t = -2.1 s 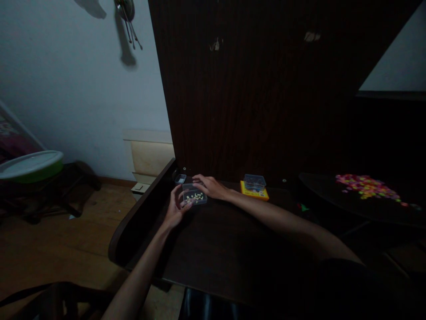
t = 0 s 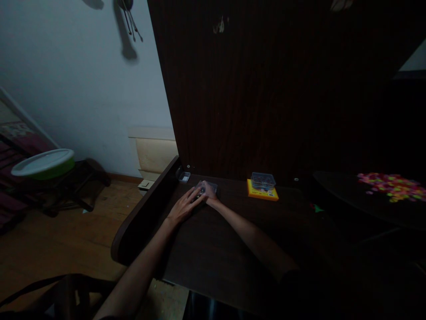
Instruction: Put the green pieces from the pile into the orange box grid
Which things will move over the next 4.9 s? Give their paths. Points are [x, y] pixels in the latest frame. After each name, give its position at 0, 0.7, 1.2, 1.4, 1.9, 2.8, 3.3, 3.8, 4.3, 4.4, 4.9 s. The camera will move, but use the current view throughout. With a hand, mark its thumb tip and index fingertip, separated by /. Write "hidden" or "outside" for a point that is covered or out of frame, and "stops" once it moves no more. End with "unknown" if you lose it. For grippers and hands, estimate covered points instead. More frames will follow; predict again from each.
clear hinged plastic box: [208, 189] [188, 187] [178, 189] stops
clear hinged plastic box: [264, 179] [264, 179] [264, 179] [264, 179] [262, 179] [259, 179] [229, 197] [207, 209] [207, 211] [205, 209] [198, 194]
bunch of small dark brown pieces: hidden hidden hidden hidden hidden hidden hidden hidden [208, 213] [207, 211] [199, 201]
left hand: [190, 204]/[205, 196] [186, 200]/[185, 184] [182, 197]/[176, 193] [182, 200]/[174, 202] [185, 197]/[176, 197] [207, 194]/[209, 191] [224, 211]/[216, 189] [214, 219]/[204, 197] [213, 220]/[203, 197] [211, 218]/[200, 194] [200, 206]/[191, 186]
right hand: [197, 192]/[198, 187] [198, 191]/[192, 188] [192, 199]/[188, 198] [195, 199]/[191, 198] [249, 177]/[244, 173] [262, 186]/[258, 179] [232, 205]/[228, 194] [216, 219]/[209, 208] [213, 213]/[207, 207] [212, 205]/[205, 201] [197, 174]/[200, 175]

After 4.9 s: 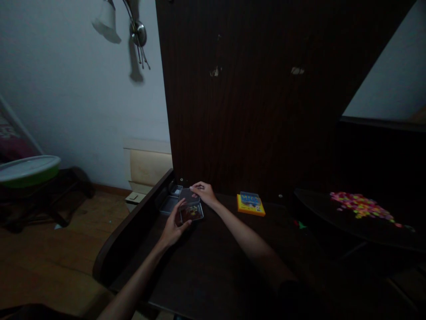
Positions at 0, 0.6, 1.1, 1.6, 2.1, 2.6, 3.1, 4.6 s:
clear hinged plastic box: [190, 207] [183, 199] [191, 200] [195, 201] [190, 200] [192, 199] [197, 197] [193, 190]
bunch of small dark brown pieces: [190, 214] [184, 207] hidden hidden hidden hidden hidden hidden
left hand: [191, 219]/[184, 199] [180, 212]/[179, 194] [182, 214]/[189, 200] [184, 216]/[193, 203] [185, 213]/[188, 198] [184, 212]/[191, 198] [184, 208]/[197, 197] [193, 198]/[190, 190]
right hand: [190, 187]/[192, 188] [192, 198]/[188, 201] [189, 200]/[187, 197] [190, 203]/[186, 198] [189, 201]/[188, 199] [189, 204]/[189, 199] [189, 205]/[190, 197] [188, 211]/[183, 212]

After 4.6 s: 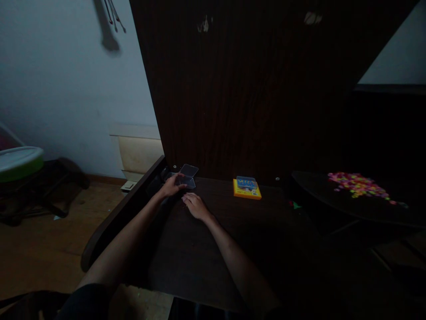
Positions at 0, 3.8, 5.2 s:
left hand: [187, 185]/[184, 177] [195, 206]/[198, 204] [196, 206]/[197, 198]

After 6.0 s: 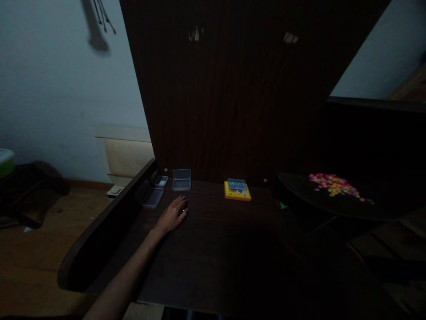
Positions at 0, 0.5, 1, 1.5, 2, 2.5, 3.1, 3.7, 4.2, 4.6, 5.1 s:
clear hinged plastic box: [237, 186] [235, 186] [235, 186] [231, 188] [202, 224] [193, 221] [183, 212] [187, 206] [184, 204] [178, 203] [169, 203]
bunch of small blue pieces: [237, 187] [232, 186] [233, 187] [230, 190] [201, 225] [192, 223] [181, 213] [189, 206] [185, 204] [179, 202] [170, 202]
left hand: [186, 210]/[188, 202] [185, 210]/[186, 205] [186, 210]/[187, 206] [186, 211]/[187, 201] [202, 237]/[199, 213] [196, 231]/[193, 208] [187, 220]/[182, 198] [190, 215]/[184, 192] [188, 214]/[181, 193] [184, 214]/[177, 193] [174, 212]/[169, 193]

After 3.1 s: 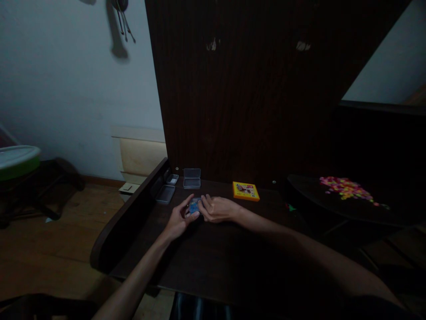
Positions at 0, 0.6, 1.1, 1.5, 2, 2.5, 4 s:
clear hinged plastic box: [196, 207] [200, 202] [197, 200] [191, 199] [182, 199] [182, 196] [185, 194]
bunch of small blue pieces: [194, 208] [201, 202] [198, 200] [193, 198] [184, 198] stops
left hand: [201, 213]/[195, 194] [204, 210]/[197, 189] [201, 208]/[194, 190] [198, 209]/[189, 190] [189, 207]/[182, 189] [182, 204]/[177, 188] [183, 206]/[177, 187]
right hand: [202, 215]/[197, 203] [204, 208]/[194, 198] [199, 205]/[191, 197] [192, 203]/[189, 197] [184, 202]/[180, 196] [190, 202]/[185, 194] [188, 173]/[188, 178]

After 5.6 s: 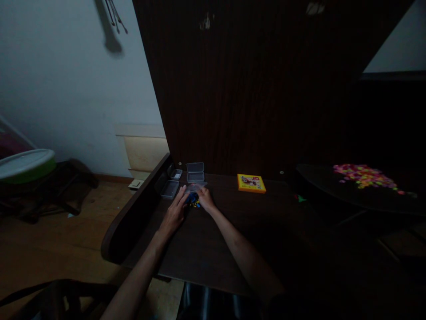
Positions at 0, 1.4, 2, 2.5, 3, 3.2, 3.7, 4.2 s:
clear hinged plastic box: [193, 193] [195, 191] [195, 192] [195, 193] [190, 192] [196, 187] [217, 178] [216, 175]
left hand: [185, 206]/[190, 192] [186, 207]/[191, 195] [185, 207]/[189, 195] [185, 208]/[190, 196] [183, 204]/[184, 190] [187, 198]/[190, 184] [200, 202]/[199, 187] [202, 188]/[200, 181]

